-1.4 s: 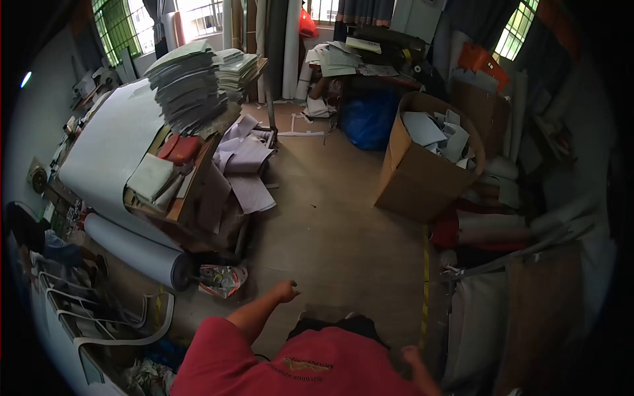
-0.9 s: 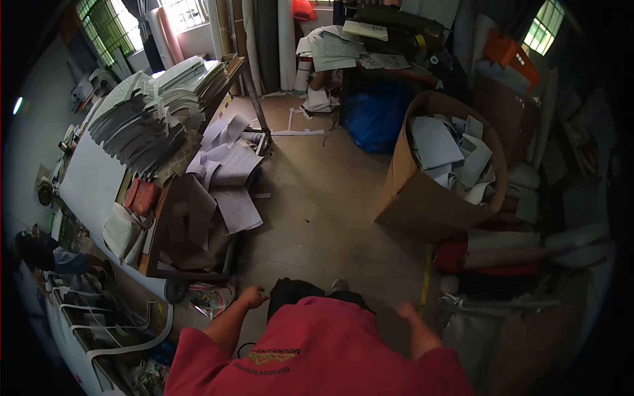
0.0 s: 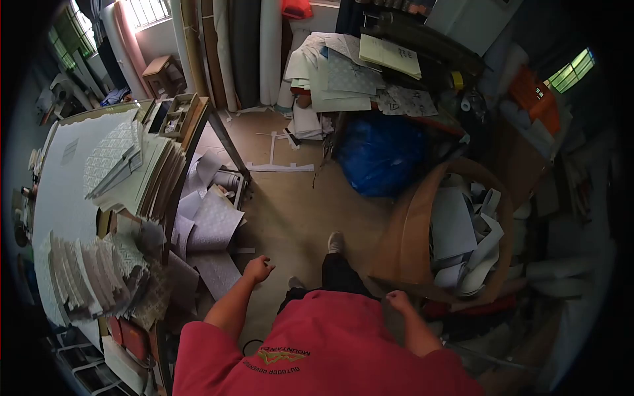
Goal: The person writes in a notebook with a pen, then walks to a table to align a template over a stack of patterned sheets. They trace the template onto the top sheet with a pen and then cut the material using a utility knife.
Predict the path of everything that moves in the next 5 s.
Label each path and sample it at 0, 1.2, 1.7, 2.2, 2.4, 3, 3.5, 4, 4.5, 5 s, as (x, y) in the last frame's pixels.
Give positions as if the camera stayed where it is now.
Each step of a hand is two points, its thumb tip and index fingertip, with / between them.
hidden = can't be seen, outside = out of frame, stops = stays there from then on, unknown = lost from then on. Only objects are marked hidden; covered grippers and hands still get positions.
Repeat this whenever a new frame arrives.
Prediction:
left hand: (274, 268)/(267, 261) (261, 126)/(258, 125) (253, 117)/(250, 118) (254, 83)/(252, 84) (252, 80)/(253, 81) (222, 83)/(222, 85) (200, 81)/(196, 86) (184, 89)/(180, 95) (149, 94)/(148, 100) (134, 94)/(133, 101)
right hand: (384, 298)/(385, 297) (339, 163)/(342, 164) (326, 143)/(330, 145) (324, 141)/(326, 147) (315, 143)/(318, 149) (267, 59)/(273, 63) (248, 38)/(251, 40) (208, 46)/(210, 46) (186, 59)/(188, 60) (143, 85)/(141, 88)

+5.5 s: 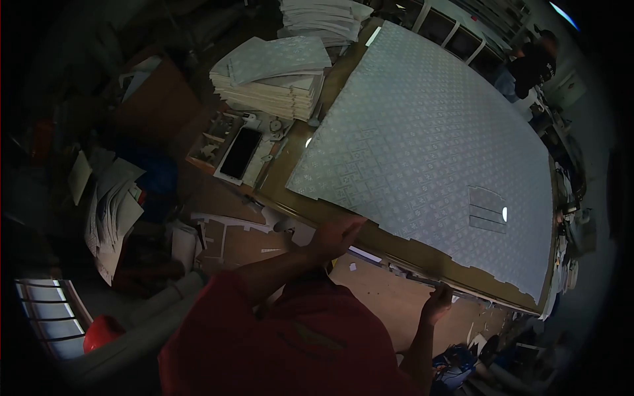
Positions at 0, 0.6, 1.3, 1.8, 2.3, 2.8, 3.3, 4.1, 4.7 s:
left hand: (357, 231)/(362, 221) (331, 200)/(328, 183) (327, 193)/(319, 173) (320, 189)/(313, 171) (308, 189)/(309, 176) (308, 191)/(308, 180) stops
right hand: (442, 287)/(441, 285) (420, 217)/(428, 202) (407, 198)/(412, 180) (380, 185)/(385, 168) (320, 158)/(320, 141) (318, 153)/(319, 138) (316, 147)/(319, 140) stops

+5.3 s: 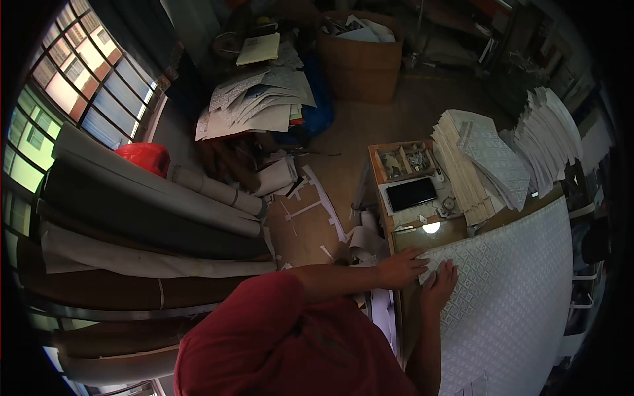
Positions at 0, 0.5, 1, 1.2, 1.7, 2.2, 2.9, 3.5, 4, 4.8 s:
left hand: (413, 277)/(424, 268) (366, 288)/(376, 276) (305, 271)/(305, 265) (315, 272)/(316, 266) (329, 288)/(334, 281) (356, 354)/(361, 343) (340, 313)/(345, 301) (360, 325)/(364, 316) (353, 376)/(360, 367) (340, 384)/(347, 374)
right hand: (435, 275)/(444, 264) (435, 274)/(444, 264) (419, 283)/(431, 274) (402, 302)/(416, 294) (401, 347)/(416, 344) (419, 391)/(424, 388) (425, 344)/(431, 340) (361, 395)/outside outside outside

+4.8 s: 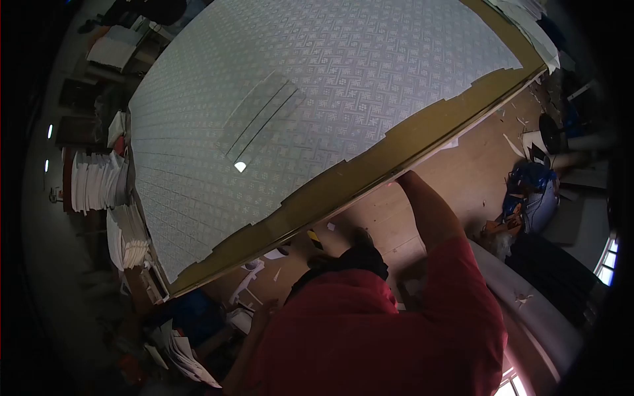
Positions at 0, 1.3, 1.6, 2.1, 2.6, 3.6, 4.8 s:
white pen: hidden hidden (197, 334) (155, 346) (145, 331) (146, 347) (152, 353)
left hand: (281, 310)/(277, 300) (233, 318)/(224, 310) (205, 342)/(203, 337) (190, 358)/(188, 357) (176, 367)/(174, 367) (149, 373)/(150, 375) (149, 373)/(148, 375)
right hand: (367, 152)/(366, 155) (246, 295)/(248, 292) (196, 334)/(195, 331) (155, 347)/(155, 348) (139, 328)/(145, 332) (148, 351)/(150, 350) (156, 357)/(155, 356)

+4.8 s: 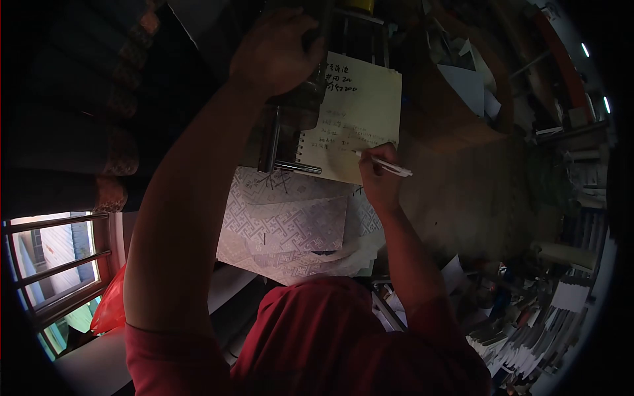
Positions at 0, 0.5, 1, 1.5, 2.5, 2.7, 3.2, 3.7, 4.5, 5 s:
white pen: (384, 163) (350, 164) (348, 165) (362, 170) (384, 167) (382, 166) (382, 167) (381, 166) (437, 129) (467, 115)
right hand: (361, 157)/(367, 156) (330, 158)/(336, 157) (328, 158)/(333, 156) (339, 160)/(348, 162) (363, 158)/(370, 158) (362, 158)/(368, 158) (362, 157)/(368, 160) (362, 156)/(368, 159) (420, 117)/(421, 122) (456, 108)/(446, 105)

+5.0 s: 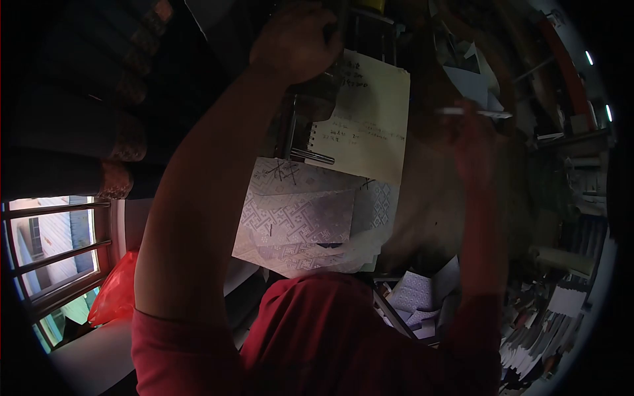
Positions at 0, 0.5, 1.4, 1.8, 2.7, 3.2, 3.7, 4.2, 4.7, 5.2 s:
white pen: (474, 113) (384, 153) (386, 153) (401, 166) (383, 154) (402, 163) (364, 158) (359, 156) stops
right hand: (465, 106)/(454, 103) (361, 146)/(364, 144) (363, 146)/(367, 144) (379, 157)/(384, 155) (360, 147)/(365, 146) (378, 152)/(385, 153) (343, 148)/(351, 151) (336, 148)/(341, 148) stops

